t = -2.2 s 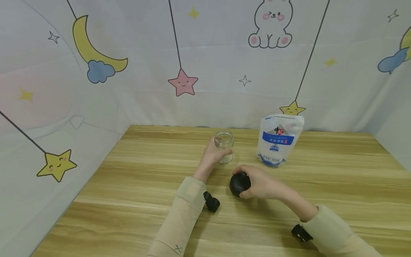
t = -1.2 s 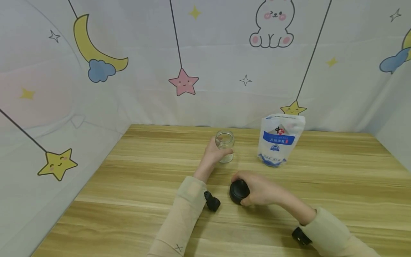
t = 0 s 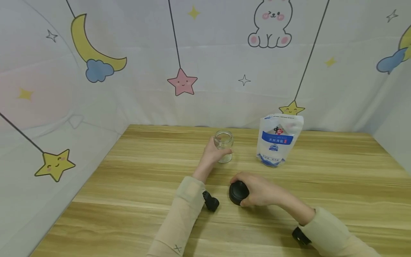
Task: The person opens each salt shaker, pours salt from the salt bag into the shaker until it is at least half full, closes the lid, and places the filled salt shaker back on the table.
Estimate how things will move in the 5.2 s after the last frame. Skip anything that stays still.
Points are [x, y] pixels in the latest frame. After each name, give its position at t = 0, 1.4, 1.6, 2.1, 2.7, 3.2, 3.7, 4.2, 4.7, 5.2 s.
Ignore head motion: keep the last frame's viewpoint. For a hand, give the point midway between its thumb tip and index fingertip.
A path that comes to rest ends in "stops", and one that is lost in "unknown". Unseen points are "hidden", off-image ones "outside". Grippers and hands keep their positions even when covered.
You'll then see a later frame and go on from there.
left hand: [222, 143] [224, 142] [223, 141] [222, 138] [222, 136] [222, 134] [221, 131] [221, 129] [223, 127] [226, 125]
right hand: [232, 192] [228, 186] [229, 184] [238, 174] [250, 164] [261, 159] [268, 159] [275, 156] [283, 154] [286, 153]

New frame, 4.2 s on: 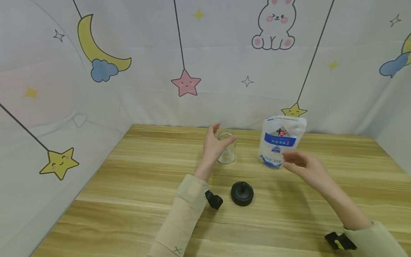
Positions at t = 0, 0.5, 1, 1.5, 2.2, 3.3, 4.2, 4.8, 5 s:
left hand: [224, 129] [226, 128] [229, 125] [240, 127] [250, 130] [257, 129] [260, 130] [263, 134] [264, 136]
right hand: [278, 157] [285, 155] [288, 154] [289, 154] [285, 153] [281, 151] [275, 155] stops

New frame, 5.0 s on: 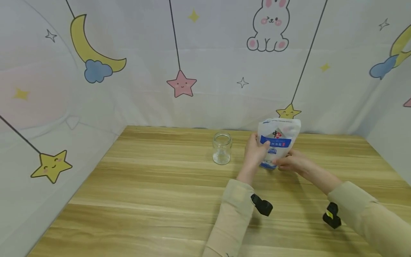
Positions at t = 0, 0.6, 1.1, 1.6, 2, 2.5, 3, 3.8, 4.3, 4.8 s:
white and blue salt bag: [277, 143] [277, 144] [278, 145] [279, 142] [278, 139] [273, 139] [271, 139] [269, 138] [265, 138] [265, 137]

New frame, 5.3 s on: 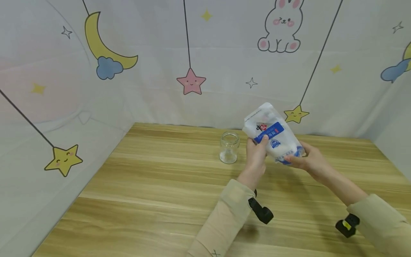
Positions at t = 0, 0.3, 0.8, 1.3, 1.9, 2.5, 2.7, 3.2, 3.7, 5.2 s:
white and blue salt bag: [272, 134] [272, 133] [270, 131] [269, 131] [269, 131] [269, 130] [268, 130] stops
right hand: [282, 150] [280, 145] [280, 141] [281, 141] [282, 141] [284, 138] [284, 137] [283, 136] [283, 135] [279, 134]

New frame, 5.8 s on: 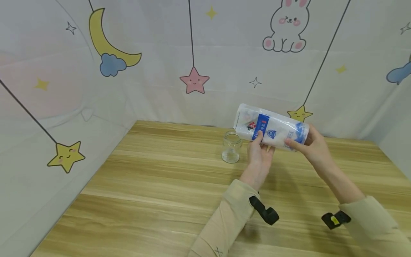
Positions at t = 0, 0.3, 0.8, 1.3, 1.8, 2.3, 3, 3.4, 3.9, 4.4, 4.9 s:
right hand: [283, 134] [284, 133] [286, 130] [284, 130] [283, 131] [281, 130] [280, 129] stops

